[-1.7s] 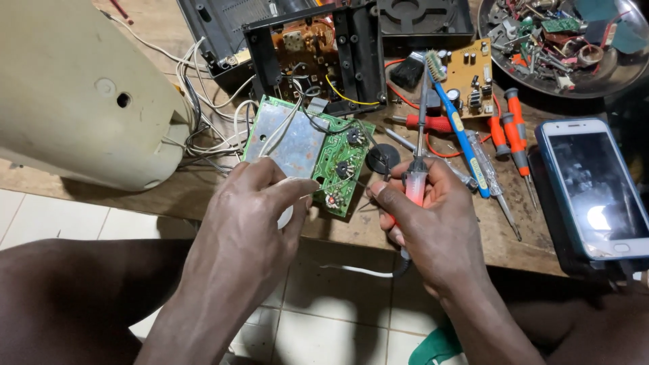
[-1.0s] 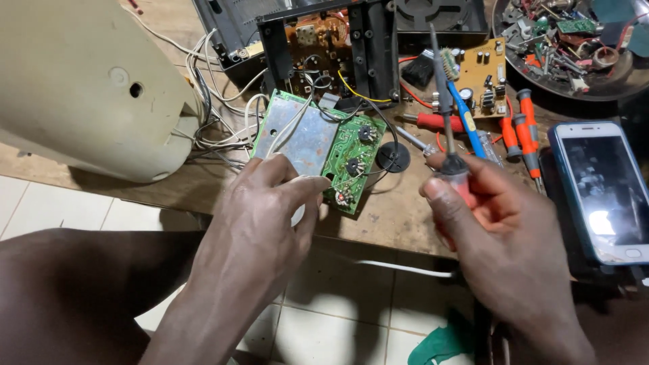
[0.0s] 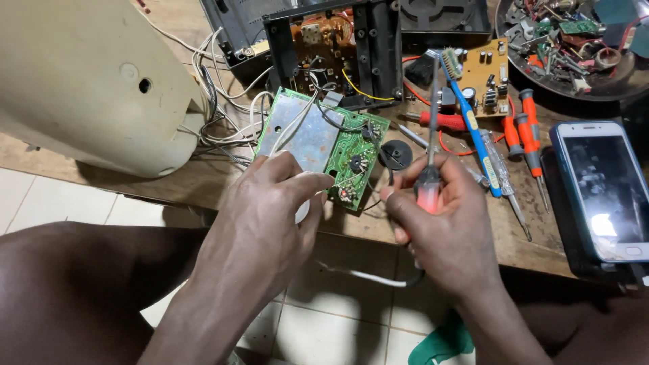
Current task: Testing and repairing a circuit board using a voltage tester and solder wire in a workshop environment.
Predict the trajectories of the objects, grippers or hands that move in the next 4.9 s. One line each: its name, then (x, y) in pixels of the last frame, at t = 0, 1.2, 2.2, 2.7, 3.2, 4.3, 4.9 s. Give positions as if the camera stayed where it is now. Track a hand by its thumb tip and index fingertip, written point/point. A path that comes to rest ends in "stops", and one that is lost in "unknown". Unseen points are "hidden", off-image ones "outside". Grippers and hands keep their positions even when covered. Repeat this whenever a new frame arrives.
soldering iron with red handle: (430, 173) (391, 192) (385, 192) (385, 189) (390, 191) (459, 195) (459, 234)
white solder wire spool: (302, 211) hidden (285, 244) (282, 240) (288, 201) hidden hidden
black lead wire: (357, 130) (321, 153) (324, 156) (323, 150) (326, 149) stops
left hand: (318, 193)/(330, 181) (303, 216)/(311, 211) (281, 248)/(326, 201) (319, 251)/(333, 228) (328, 201)/(334, 190) (314, 184)/(328, 185) (310, 190)/(330, 183)
right hand: (382, 190)/(405, 181) (350, 205)/(365, 193) (352, 204)/(366, 188) (347, 205)/(374, 182) (349, 207)/(390, 185) (445, 222)/(430, 216) (460, 246)/(487, 292)

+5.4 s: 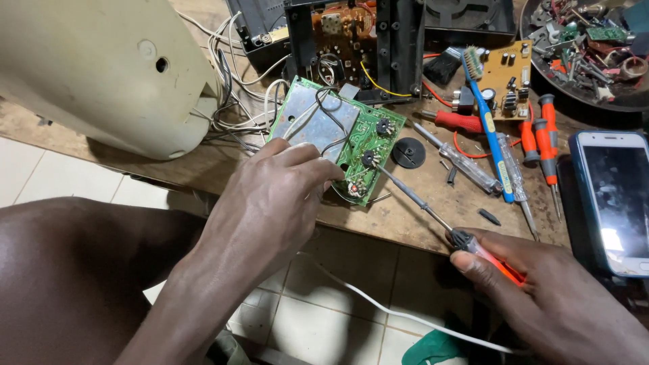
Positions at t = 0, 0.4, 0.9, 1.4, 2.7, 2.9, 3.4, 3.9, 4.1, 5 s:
soldering iron with red handle: (458, 238) (458, 237) (462, 235) (465, 235) (471, 238) (464, 238) (463, 238) (464, 232) (469, 226) (469, 222)
left hand: (322, 178)/(339, 179) (321, 179)/(339, 178) (317, 184)/(337, 180) (316, 185)/(335, 183) (318, 182)/(338, 183) (313, 184)/(337, 183) (317, 183)/(340, 180) (318, 194)/(357, 178) (324, 194)/(356, 179) (321, 187)/(356, 175)
right hand: (459, 256)/(496, 291) (454, 262)/(489, 290) (462, 268)/(464, 223) (466, 265)/(467, 212) (477, 253)/(476, 249) (473, 249)/(483, 284) (471, 251)/(469, 249) (469, 252)/(472, 231) (473, 241)/(464, 235) (464, 247)/(474, 237)

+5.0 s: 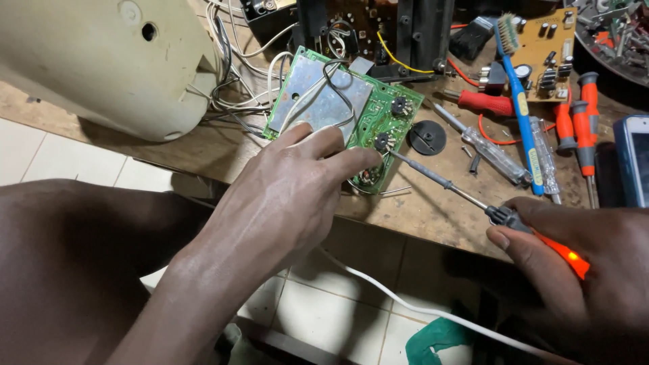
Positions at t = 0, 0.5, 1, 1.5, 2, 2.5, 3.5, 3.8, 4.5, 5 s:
soldering iron with red handle: (500, 215) (507, 198) (506, 205) (492, 216) (501, 211) (501, 212) (506, 213) (505, 210) (503, 209) (489, 219)
left hand: (334, 173)/(374, 160) (325, 171)/(368, 150) (329, 163)/(352, 151) (330, 175)/(376, 157) (327, 179)/(375, 157) (332, 174)/(377, 156) (335, 171)/(377, 158) (331, 172)/(376, 158) (334, 170)/(376, 157) (331, 172)/(371, 153)
right hand: (494, 243)/(504, 232) (500, 212)/(514, 188) (503, 206)/(529, 255) (502, 215)/(518, 257) (504, 214)/(530, 265) (500, 237)/(511, 209) (507, 221)/(564, 285) (508, 221)/(503, 244) (506, 230)/(507, 200) (484, 242)/(508, 235)

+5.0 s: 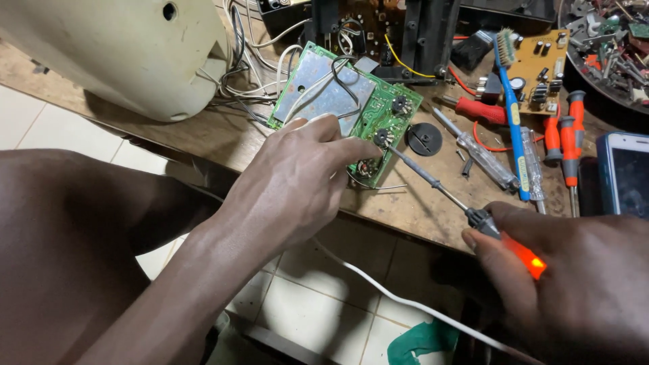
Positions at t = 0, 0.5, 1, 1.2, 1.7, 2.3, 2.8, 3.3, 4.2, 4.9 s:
soldering iron with red handle: (480, 219) (446, 242) (459, 236) (467, 231) (493, 224) (488, 222) (488, 217) (496, 216) (501, 215) (492, 215)
left hand: (335, 162)/(373, 148) (339, 162)/(370, 141) (354, 157)/(353, 155) (355, 149)/(350, 154) (355, 149)/(348, 150) (357, 150)/(350, 151) (354, 144)/(347, 149) (352, 143)/(347, 145) (360, 149)/(349, 147) (360, 151)/(348, 149)
right hand: (474, 240)/(496, 236) (438, 267)/(473, 269) (450, 264)/(481, 265) (463, 258)/(479, 232) (496, 240)/(481, 239) (489, 232)/(495, 267) (485, 242)/(494, 208) (493, 236)/(486, 228) (497, 232)/(487, 225) (491, 231)/(486, 226)

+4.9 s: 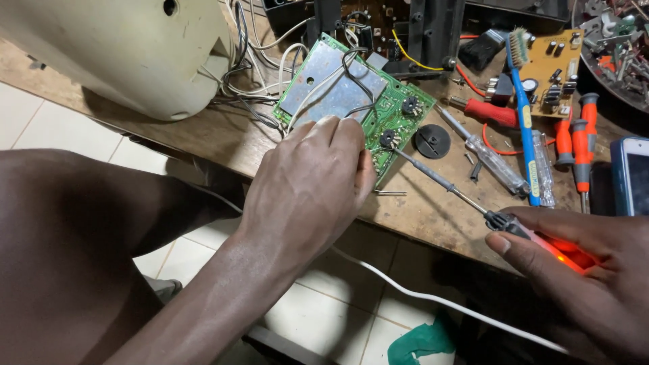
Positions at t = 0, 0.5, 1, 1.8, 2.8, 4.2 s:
soldering iron with red handle: (499, 221) (497, 220) (496, 218) (499, 215) (505, 214) (429, 271)
green circuit board with metal plate: (355, 109) (355, 110) (354, 108) (354, 109) (353, 109) (347, 99)
left hand: (362, 153)/(350, 151) (365, 153)/(355, 149) (363, 157)/(366, 147) (350, 163)/(367, 148) (355, 164)/(362, 152) (350, 153)/(361, 144)
right hand: (498, 237)/(492, 232) (496, 241)/(495, 213) (496, 237)/(499, 215) (500, 227)/(493, 213) (497, 234)/(506, 198) (372, 303)/(391, 289)

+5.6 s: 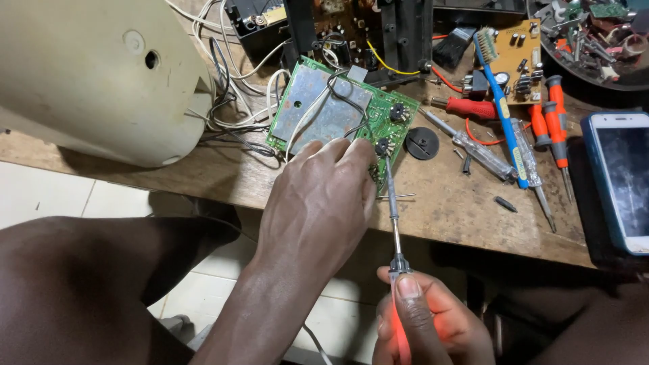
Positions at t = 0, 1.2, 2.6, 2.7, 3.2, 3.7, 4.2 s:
soldering iron with red handle: (400, 266) (394, 255) (394, 257) (393, 257) (395, 255) (390, 250) (387, 247)
left hand: (359, 178)/(361, 167) (358, 174)/(363, 167) (361, 173)/(364, 163) (362, 172)/(366, 159) (364, 166)/(373, 146) (363, 170)/(375, 151) (360, 170)/(374, 152)
right hand: (399, 280)/(377, 276) (407, 264)/(358, 256) (378, 278)/(376, 263) (373, 279)/(379, 267) (379, 273)/(381, 270) (363, 256)/(360, 264) (353, 249)/(349, 264)

